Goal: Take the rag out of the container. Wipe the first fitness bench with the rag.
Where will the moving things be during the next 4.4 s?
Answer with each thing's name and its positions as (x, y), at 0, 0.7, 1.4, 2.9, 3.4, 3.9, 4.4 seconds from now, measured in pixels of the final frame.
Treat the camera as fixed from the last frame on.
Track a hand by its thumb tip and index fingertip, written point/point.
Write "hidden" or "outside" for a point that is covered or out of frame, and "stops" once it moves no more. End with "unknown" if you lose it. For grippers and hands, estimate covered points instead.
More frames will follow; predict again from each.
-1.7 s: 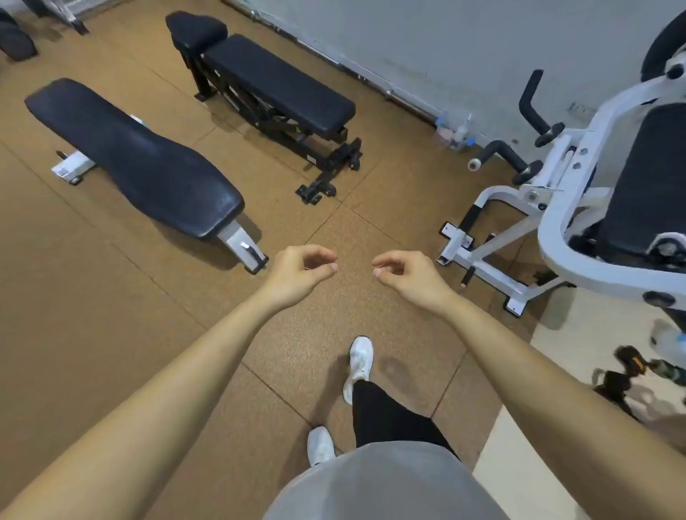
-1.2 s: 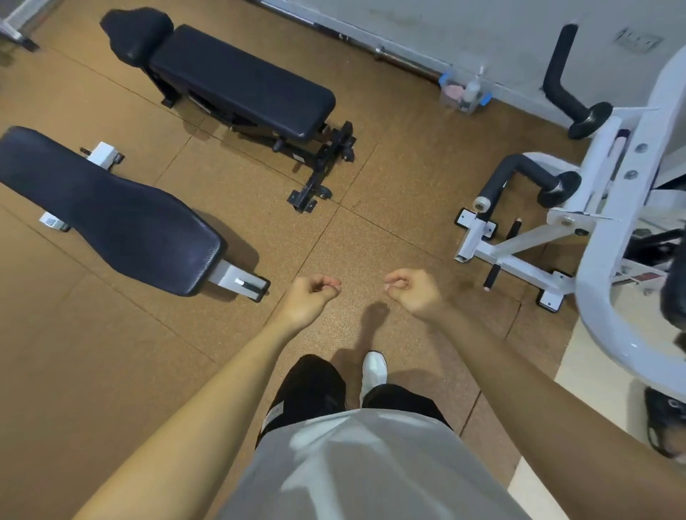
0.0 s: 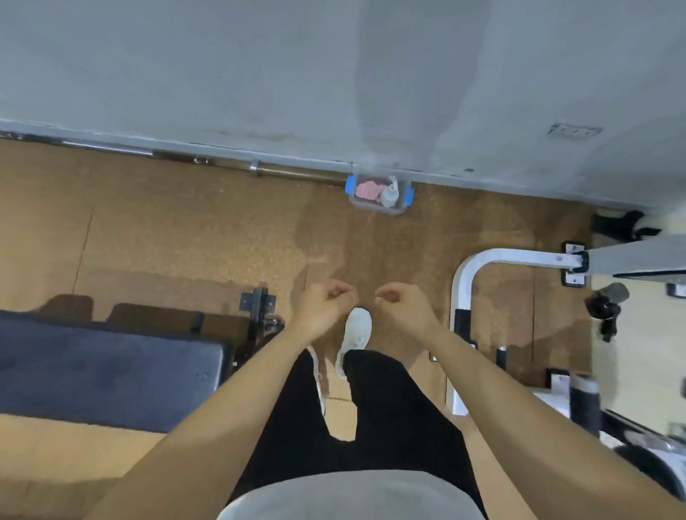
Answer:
pink and white striped rag: (369, 191) (369, 191) (365, 190) (263, 145) (185, 238) (171, 326) (187, 362)
left hand: (353, 296)/(357, 295) (349, 185)/(350, 185) (359, 191)/(348, 184) (224, 166)/(227, 168) (167, 268)/(187, 286) (196, 344)/(191, 350) (222, 362)/(221, 360)
right hand: (377, 301)/(375, 296) (362, 190)/(364, 188) (364, 192)/(367, 185) (287, 128)/(291, 121) (185, 224)/(182, 219) (152, 303)/(156, 300) (157, 358)/(147, 368)

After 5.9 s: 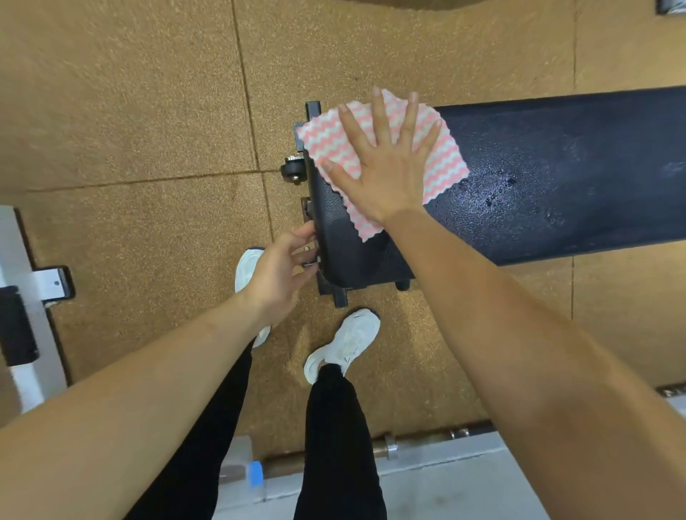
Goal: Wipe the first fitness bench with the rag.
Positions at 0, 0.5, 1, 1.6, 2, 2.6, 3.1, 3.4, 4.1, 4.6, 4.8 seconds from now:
pink and white striped rag: (383, 161) (431, 232) (435, 140) (462, 240) (509, 231) (539, 153) (573, 226) (609, 152) (628, 219) (656, 173) (671, 124)
left hand: (300, 244)/(322, 224) (349, 268)/(323, 229) (349, 263)/(318, 227) (402, 271)/(391, 182) (423, 266)/(432, 155) (420, 262)/(427, 156) (497, 252)/(506, 150) (514, 250)/(524, 146) (544, 250)/(554, 151) (564, 243)/(582, 141) (562, 242)/(578, 140)
right hand: (329, 159)/(349, 109) (393, 246)/(419, 206) (394, 123)/(416, 82) (433, 256)/(463, 219) (481, 214)/(530, 198) (503, 139)/(546, 114) (544, 214)/(594, 200) (577, 132)/(618, 107) (603, 211)/(644, 192) (628, 152)/(664, 127) (650, 101)/(677, 74)

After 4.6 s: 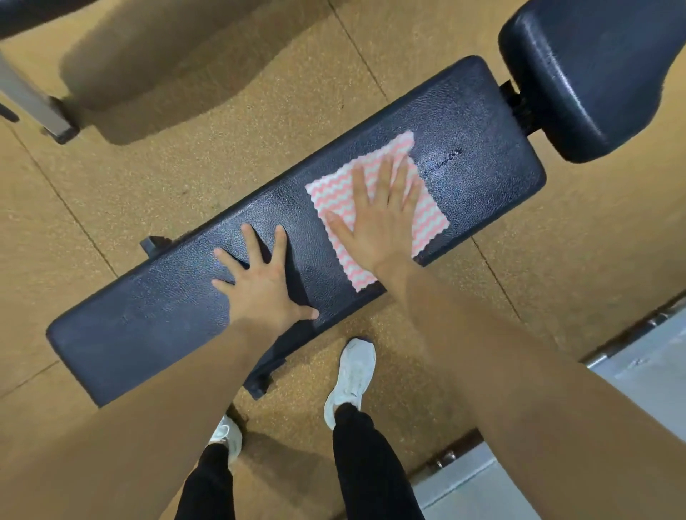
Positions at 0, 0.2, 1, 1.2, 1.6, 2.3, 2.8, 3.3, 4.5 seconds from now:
pink and white striped rag: (376, 209) (366, 161) (433, 209) (428, 157) (426, 133) (488, 147) (467, 109) (510, 170) (643, 49)
left hand: (321, 316)/(279, 226) (321, 314)/(280, 225) (330, 304)/(285, 223) (368, 274)/(333, 188) (382, 275)/(349, 185) (403, 261)/(350, 192) (401, 260)/(350, 190) (402, 260)/(350, 188) (520, 151)/(492, 91)
right hand: (331, 211)/(363, 166) (319, 163)/(347, 117) (395, 211)/(425, 169) (381, 155)/(410, 114) (391, 136)/(415, 96) (447, 147)/(476, 106) (460, 98)/(473, 59) (501, 185)/(524, 150) (612, 66)/(616, 36)

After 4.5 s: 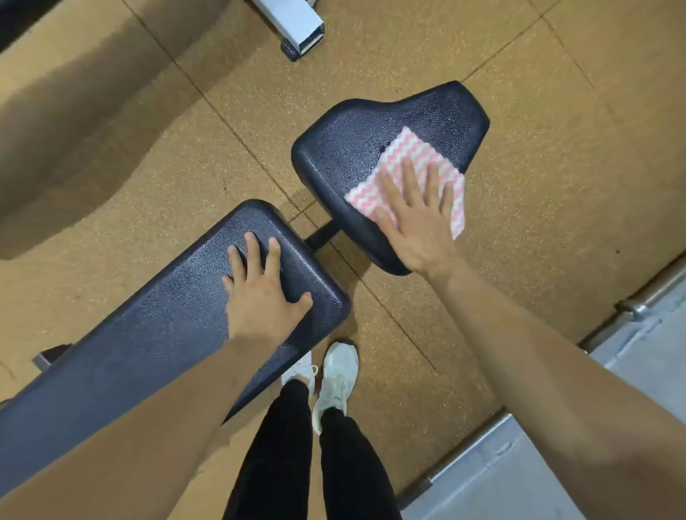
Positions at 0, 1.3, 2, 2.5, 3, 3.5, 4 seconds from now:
pink and white striped rag: (407, 184) (373, 179) (409, 106) (422, 174) (438, 117) (344, 160) (322, 173)
left hand: (309, 293)/(270, 238) (317, 295)/(271, 241) (317, 301)/(269, 241) (320, 302)/(270, 242) stops
right hand: (377, 207)/(385, 169) (360, 223)/(342, 191) (383, 120)/(385, 85) (416, 213)/(425, 173) (408, 127)/(413, 90) (327, 216)/(304, 193) (342, 225)/(341, 215)

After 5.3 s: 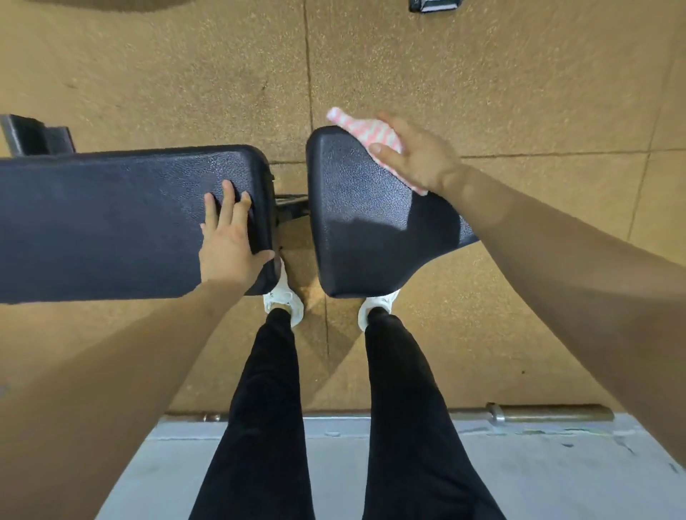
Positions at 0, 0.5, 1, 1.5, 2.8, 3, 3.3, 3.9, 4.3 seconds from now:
pink and white striped rag: (372, 137) (445, 174) (461, 203) (449, 233) (353, 286) (351, 284) (355, 280) (348, 277) (335, 253)
left hand: (269, 254)/(241, 196) (269, 257)/(245, 198) (271, 261)/(257, 207) (271, 256)/(260, 206) (326, 294)/(317, 298) (333, 291)/(323, 296) (349, 285)/(350, 281) (327, 258)/(321, 250) (338, 227)/(300, 203)
right hand: (372, 147)/(376, 115) (448, 190)/(463, 162) (450, 225)/(499, 203) (422, 227)/(480, 234) (384, 285)/(379, 291) (386, 289)/(398, 285) (403, 279)/(413, 257) (396, 242)/(433, 192) (396, 242)/(433, 192)

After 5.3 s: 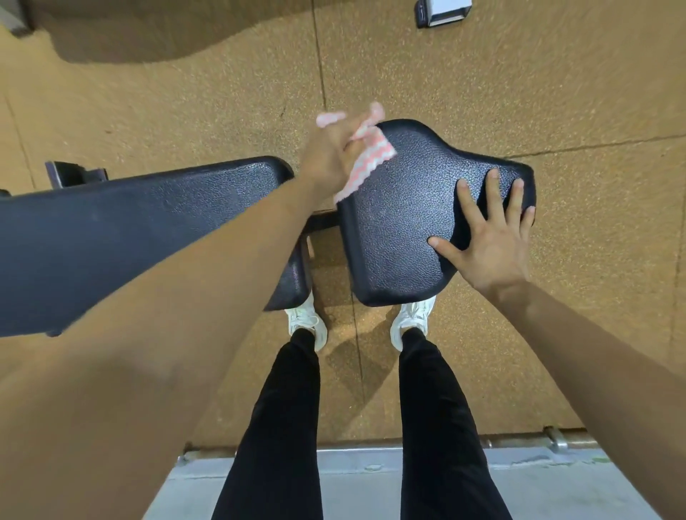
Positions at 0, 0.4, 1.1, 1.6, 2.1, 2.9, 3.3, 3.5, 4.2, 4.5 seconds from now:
pink and white striped rag: (359, 148) (278, 154) (235, 140) (223, 162) (201, 171) (42, 201) outside outside outside outside
left hand: (359, 141)/(367, 118) (264, 132)/(281, 137) (184, 195)/(170, 181) (182, 231)/(141, 206) (173, 235)/(137, 205) outside outside outside outside outside
right hand: (432, 237)/(466, 182) (295, 193)/(323, 151) (254, 161)/(254, 162) (206, 154)/(217, 158) (178, 172)/(174, 170) (15, 198)/(30, 192) outside outside outside outside

